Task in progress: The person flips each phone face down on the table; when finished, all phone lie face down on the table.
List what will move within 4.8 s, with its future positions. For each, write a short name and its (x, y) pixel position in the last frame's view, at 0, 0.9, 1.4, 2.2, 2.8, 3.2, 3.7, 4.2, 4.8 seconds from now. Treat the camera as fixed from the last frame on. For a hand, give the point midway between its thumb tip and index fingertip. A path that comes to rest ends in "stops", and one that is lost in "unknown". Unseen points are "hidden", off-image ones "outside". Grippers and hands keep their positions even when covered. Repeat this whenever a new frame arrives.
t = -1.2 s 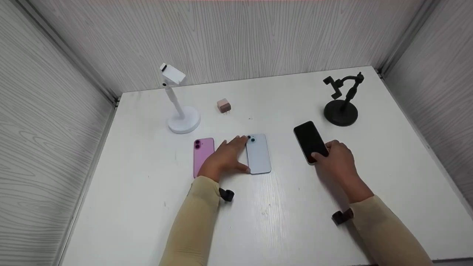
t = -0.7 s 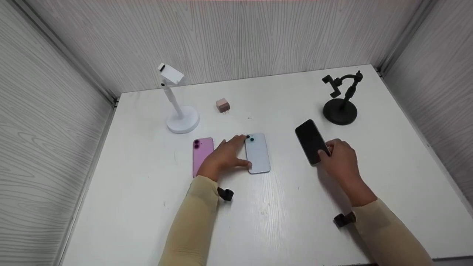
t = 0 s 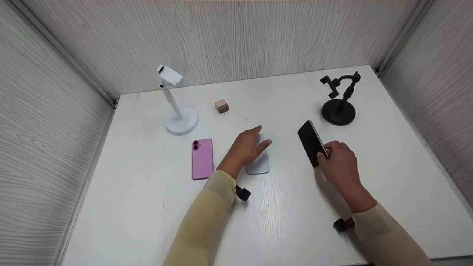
left hand: (262, 129) (297, 122) (300, 123) (302, 127) (299, 129) (302, 134) (304, 139) stops
right hand: (319, 147) (318, 149) (316, 152) (311, 157) (306, 161) (309, 161) (313, 163) (314, 162) (317, 161)

